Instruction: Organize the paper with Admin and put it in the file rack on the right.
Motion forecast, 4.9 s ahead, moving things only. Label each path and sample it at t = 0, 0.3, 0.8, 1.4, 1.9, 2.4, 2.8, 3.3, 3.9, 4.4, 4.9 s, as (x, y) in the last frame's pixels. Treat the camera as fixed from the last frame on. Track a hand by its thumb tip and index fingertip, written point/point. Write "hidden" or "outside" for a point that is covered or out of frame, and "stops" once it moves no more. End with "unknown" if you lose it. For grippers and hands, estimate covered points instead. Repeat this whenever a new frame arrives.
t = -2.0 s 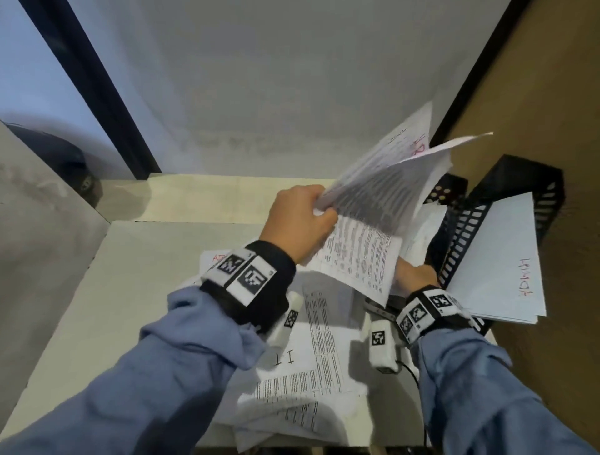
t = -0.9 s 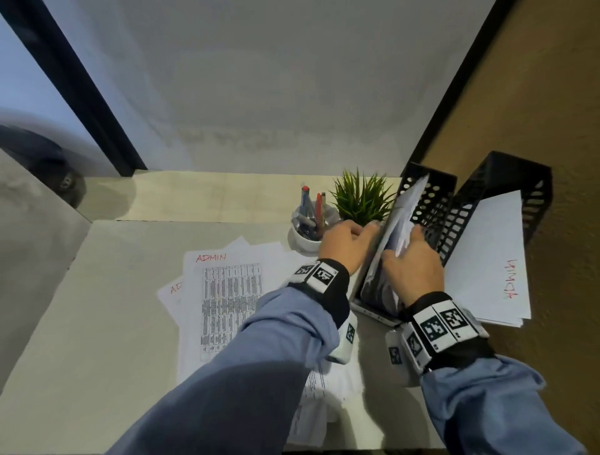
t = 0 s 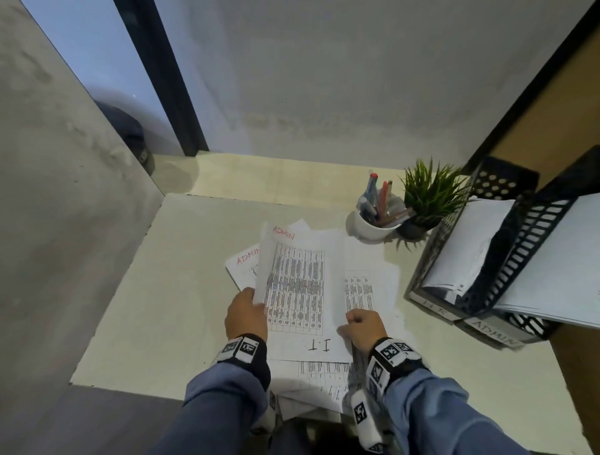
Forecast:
stack of Admin papers: (298, 291) (303, 299) (328, 331) (335, 315) (341, 303) (343, 322) (348, 265) (359, 262) outside outside outside
left hand: (255, 304)/(259, 300) (258, 308)/(271, 304) (259, 279)/(249, 272) (286, 285)/(285, 277) (267, 276)/(267, 270) (292, 310)/(298, 303) (320, 264)/(316, 253) (326, 286)/(324, 287) (593, 233)/(589, 264) outside (572, 285)/(571, 238)
right hand: (346, 337)/(351, 330) (342, 313)/(359, 311) (378, 335)/(370, 330) (378, 319)/(377, 315) (401, 310)/(403, 293) (386, 305)/(379, 300) (386, 270)/(385, 255) (386, 289)/(387, 285) (577, 293)/(585, 297) outside outside

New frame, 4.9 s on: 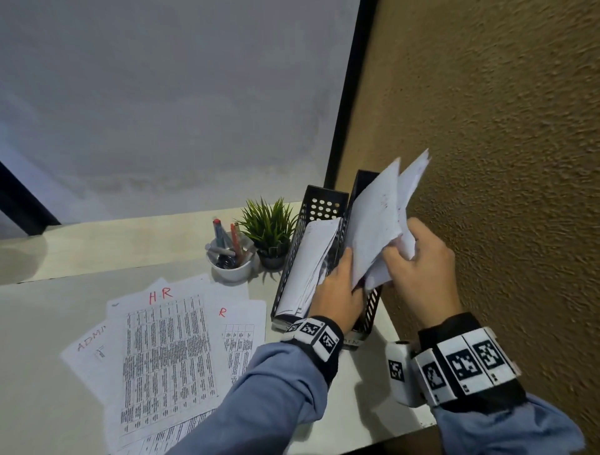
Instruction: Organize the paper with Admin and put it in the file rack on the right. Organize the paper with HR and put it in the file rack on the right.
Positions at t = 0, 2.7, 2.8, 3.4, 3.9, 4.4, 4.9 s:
stack of Admin papers: (380, 223) (393, 254) stops
stack of HR papers: (167, 356) (196, 371) (190, 368) (185, 360) (185, 361) (196, 362) (172, 312)
left hand: (359, 284)/(352, 245) (166, 367)/(162, 356) (158, 366)/(152, 362) (131, 348)/(130, 345) (133, 371)/(134, 360) (122, 391)/(150, 352) (139, 335)/(143, 339)
right hand: (388, 246)/(398, 249) (243, 364)/(238, 359) (241, 359)/(239, 351) (252, 340)/(239, 338) (240, 341)/(246, 337) (241, 342)/(239, 333) (208, 314)/(205, 300)

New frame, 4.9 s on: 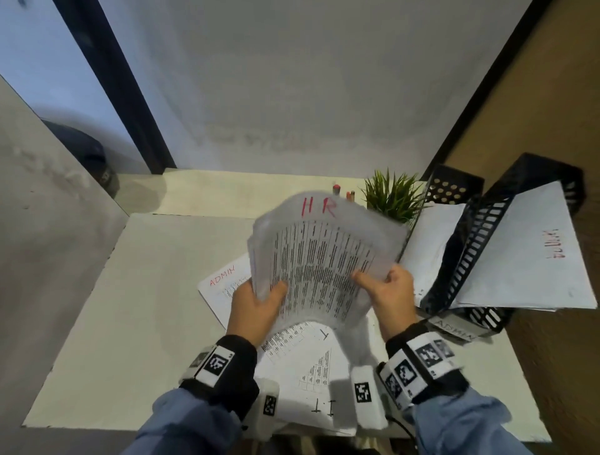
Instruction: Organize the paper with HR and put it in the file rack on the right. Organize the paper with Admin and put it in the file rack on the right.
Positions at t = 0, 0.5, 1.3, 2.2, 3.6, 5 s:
stack of HR papers: (321, 267) (358, 222) (456, 208) (429, 247) stops
stack of Admin papers: (227, 286) (227, 286) (227, 286) (227, 286) (308, 338) (297, 328)
left hand: (285, 282)/(285, 285) (323, 219)/(322, 239) (432, 206)/(429, 212) (257, 309)/(214, 318) (270, 318)/(269, 320) (238, 310)/(241, 305)
right hand: (352, 276)/(356, 263) (426, 241)/(440, 231) (447, 223)/(447, 213) (340, 301)/(338, 291) (348, 341)/(345, 330) (352, 335)/(351, 333)

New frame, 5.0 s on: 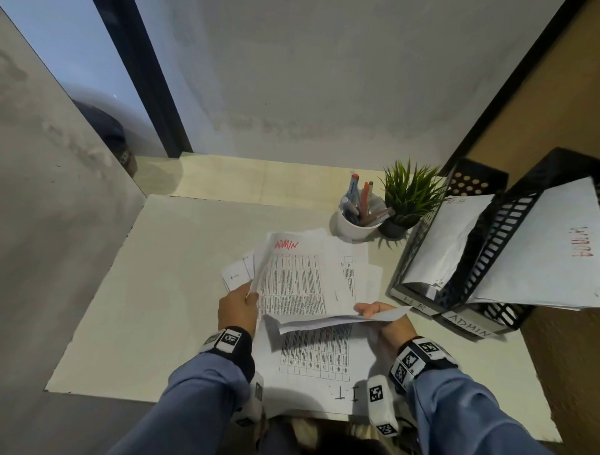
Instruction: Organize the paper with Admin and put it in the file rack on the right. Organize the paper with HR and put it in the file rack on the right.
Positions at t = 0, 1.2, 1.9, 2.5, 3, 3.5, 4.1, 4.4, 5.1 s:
stack of Admin papers: (309, 314) (330, 263) (538, 197) outside (598, 229) (536, 236) (543, 255) stops
stack of HR papers: hidden hidden (330, 294) (330, 294) (330, 294) (330, 294) (330, 294) (302, 300) (308, 321)
left hand: (252, 293)/(255, 289) (300, 273)/(297, 274) (475, 227)/(506, 220) outside (533, 271)/(545, 232) (529, 310)/(512, 270) (274, 308)/(249, 303) (265, 298)/(253, 291) (250, 308)/(268, 303)
right hand: (365, 324)/(365, 321) (366, 273)/(371, 262) (561, 274)/outside unknown

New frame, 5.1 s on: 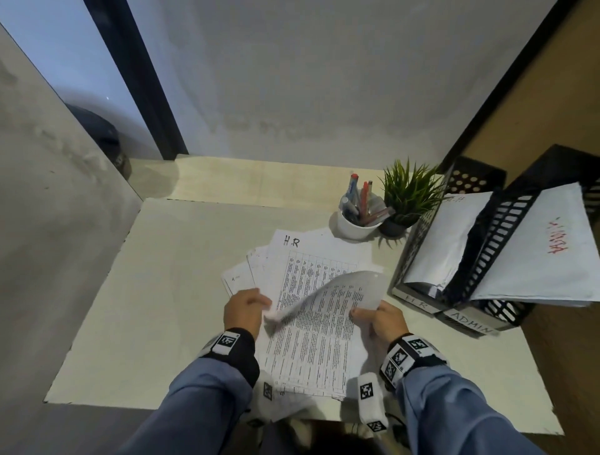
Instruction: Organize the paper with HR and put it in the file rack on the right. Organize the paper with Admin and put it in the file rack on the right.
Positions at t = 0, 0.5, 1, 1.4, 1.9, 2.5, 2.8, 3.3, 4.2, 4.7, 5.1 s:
stack of HR papers: (314, 324) (322, 325) (325, 326) (343, 250) (384, 222) (454, 203) (482, 195) (450, 220) (449, 237) stops
stack of Admin papers: hidden (323, 341) (323, 341) (323, 341) (323, 341) (323, 341) (323, 341) (323, 341) (313, 313) (313, 324) (331, 322)
left hand: (252, 312)/(271, 306) (261, 298)/(272, 299) (265, 323)/(286, 303) (293, 265)/(293, 251) (337, 227)/(335, 242) (436, 177)/(430, 186) (458, 194)/(452, 197) (430, 213)/(424, 219) (271, 316)/(283, 302) (260, 284)/(254, 287) (281, 302)/(276, 296)
right hand: (351, 318)/(353, 307) (363, 324)/(368, 317) (362, 314)/(366, 296) (378, 264)/(385, 261) (436, 241)/(440, 230) (475, 231)/(464, 227) (480, 216)/(475, 193) (446, 231)/(455, 206) (349, 324)/(351, 311) (355, 314)/(357, 304) (358, 315)/(373, 321)

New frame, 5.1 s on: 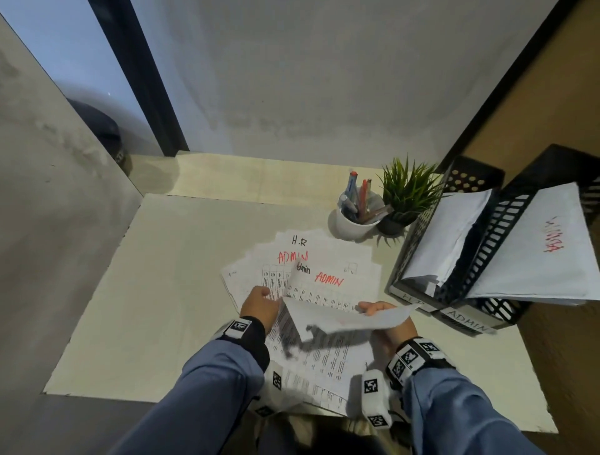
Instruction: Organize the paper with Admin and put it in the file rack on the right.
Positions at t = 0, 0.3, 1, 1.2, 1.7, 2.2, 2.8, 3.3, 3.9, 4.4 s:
stack of Admin papers: (328, 319) (327, 318) (323, 337) (323, 338) (321, 321) (330, 278) (357, 249) outside (593, 221) (541, 233)
left hand: (278, 298)/(274, 292) (271, 296)/(278, 294) (277, 296)/(253, 293) (276, 306)/(250, 298) (253, 315)/(271, 311) (310, 275)/(303, 267) (326, 264)/(325, 278) (524, 207)/(565, 191) (521, 262)/(533, 233) (545, 292)/(529, 256)
right hand: (355, 312)/(369, 318) (374, 317)/(376, 307) (364, 328)/(359, 319) (367, 327)/(361, 321) (366, 312)/(365, 311) (365, 280)/(364, 269) (387, 279)/(393, 285) (555, 258)/(574, 274) outside (584, 256)/(588, 230)

